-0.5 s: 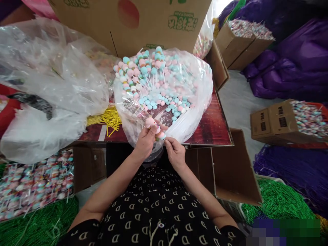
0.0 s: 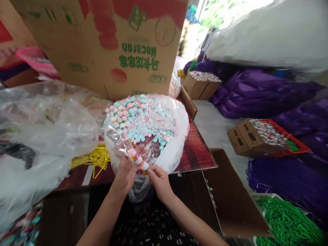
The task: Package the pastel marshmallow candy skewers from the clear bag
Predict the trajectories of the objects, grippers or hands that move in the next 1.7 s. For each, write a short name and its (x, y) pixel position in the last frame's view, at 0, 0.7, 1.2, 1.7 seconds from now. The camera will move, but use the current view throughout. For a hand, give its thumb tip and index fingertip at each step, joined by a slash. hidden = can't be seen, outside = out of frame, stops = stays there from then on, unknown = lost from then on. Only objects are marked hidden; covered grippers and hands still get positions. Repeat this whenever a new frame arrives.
pastel marshmallow skewer: (138, 160) (135, 165) (132, 163) (127, 160)
clear printed candy wrapper: (127, 150) (120, 154) (121, 155) (122, 156)
left hand: (133, 156)/(136, 145) (126, 156)/(130, 147) (132, 156)/(134, 158) (132, 163)/(135, 159)

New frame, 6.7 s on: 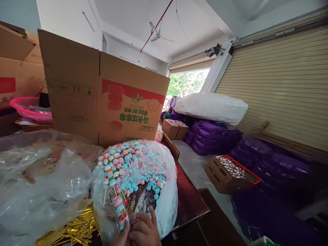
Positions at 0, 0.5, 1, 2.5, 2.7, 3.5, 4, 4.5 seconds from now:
pastel marshmallow skewer: (121, 213) (120, 210) (127, 210) (126, 212) (128, 212) (148, 228) (144, 221) outside
clear printed candy wrapper: (121, 211) (120, 208) (127, 210) (126, 212) (128, 212) (148, 226) (144, 219) outside

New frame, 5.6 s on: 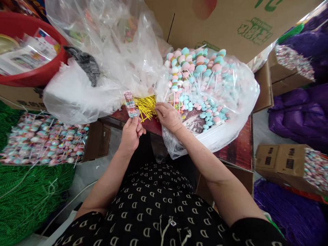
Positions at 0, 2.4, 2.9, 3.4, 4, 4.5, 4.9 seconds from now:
pastel marshmallow skewer: (132, 107) (163, 112) (173, 121) (178, 121) (177, 119) (175, 116) (174, 115)
clear printed candy wrapper: (131, 106) (163, 111) (174, 119) (179, 119) (177, 117) (176, 115) (174, 114)
gold twist tie: hidden (163, 123) (165, 128) (171, 133) (171, 130) (170, 127) (170, 125)
right hand: (156, 109)/(153, 110) (163, 124)/(159, 126) (167, 130)/(165, 129) (173, 132)/(168, 132) (171, 124)/(167, 128) (174, 126)/(169, 129) (172, 128)/(167, 127)

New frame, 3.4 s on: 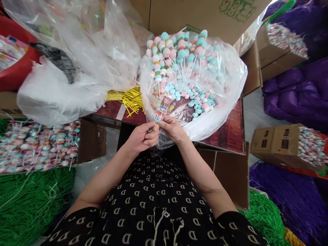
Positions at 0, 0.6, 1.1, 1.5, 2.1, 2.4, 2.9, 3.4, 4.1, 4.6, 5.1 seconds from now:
pastel marshmallow skewer: (162, 111) (162, 110) (160, 106) (158, 106) (156, 104) (160, 105) (163, 108) (160, 105) (159, 106) (163, 129) (154, 117)
clear printed candy wrapper: (163, 109) (163, 108) (160, 105) (158, 105) (157, 102) (161, 103) (164, 107) (161, 104) (159, 104) (163, 130) (154, 115)
gold twist tie: (157, 124) (157, 122) (156, 119) (155, 117) (155, 117) (157, 118) (159, 120) (158, 118) (158, 118) (162, 116) (156, 132)
left hand: (153, 123)/(154, 131) (154, 119)/(158, 127) (154, 113)/(153, 124) (154, 112)/(151, 119) (156, 114)/(154, 121) (159, 117)/(156, 119) (160, 118)/(157, 121) (159, 114)/(154, 121) (159, 116)/(155, 121) (155, 113)/(150, 107) (140, 97)/(162, 115)
right hand: (158, 122)/(154, 123) (157, 116)/(154, 120) (160, 117)/(156, 121) (157, 119)/(153, 118) (156, 118)/(153, 120) (158, 117)/(161, 122) (157, 119)/(164, 123) (159, 120)/(156, 114) (159, 117)/(158, 120) (162, 115)/(163, 120) (164, 128)/(161, 130)

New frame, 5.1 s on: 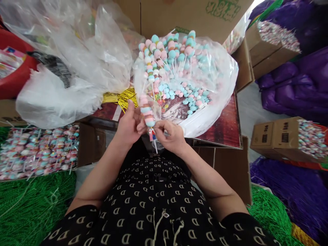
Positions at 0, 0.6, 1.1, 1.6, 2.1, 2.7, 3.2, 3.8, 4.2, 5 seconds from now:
pastel marshmallow skewer: (148, 115) (172, 124) (244, 150) (230, 162) hidden hidden hidden hidden hidden hidden
clear printed candy wrapper: (148, 113) (172, 124) (249, 150) (229, 163) hidden hidden hidden hidden hidden hidden
gold twist tie: (151, 129) (196, 142) (227, 151) hidden hidden hidden hidden hidden hidden hidden
left hand: (132, 96)/(155, 113) (161, 124)/(163, 122) (177, 128)/(181, 117) (172, 127)/(173, 124) (160, 125)/(163, 123) (160, 125)/(164, 122) (153, 126)/(157, 123) (153, 125)/(156, 122) (137, 117)/(141, 115) outside
right hand: (158, 125)/(155, 127) (167, 126)/(166, 128) (234, 150)/(226, 149) (243, 162)/(247, 168) (231, 136)/(232, 134) (188, 125)/(183, 121) (167, 125)/(160, 123) (168, 125)/(161, 123) (187, 115)/(185, 114) (185, 116)/(184, 115)

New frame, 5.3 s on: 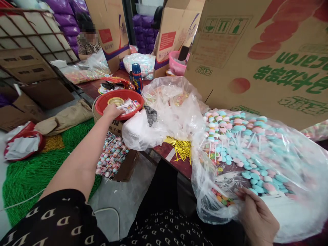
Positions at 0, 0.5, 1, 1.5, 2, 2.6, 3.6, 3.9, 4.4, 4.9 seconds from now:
stack of printed candy wrappers: (128, 107) (130, 105) (131, 106) (132, 105) (133, 105) hidden (189, 150) (195, 163) (187, 161) (185, 155)
right hand: (245, 194)/(242, 189) (243, 193)/(240, 188) (243, 193)/(239, 188) (242, 192)/(238, 188) (241, 193)/(238, 188) (241, 193)/(237, 188) (221, 158)/(189, 148) (228, 154)/(201, 143) (208, 156)/(201, 152) (199, 156)/(200, 148)

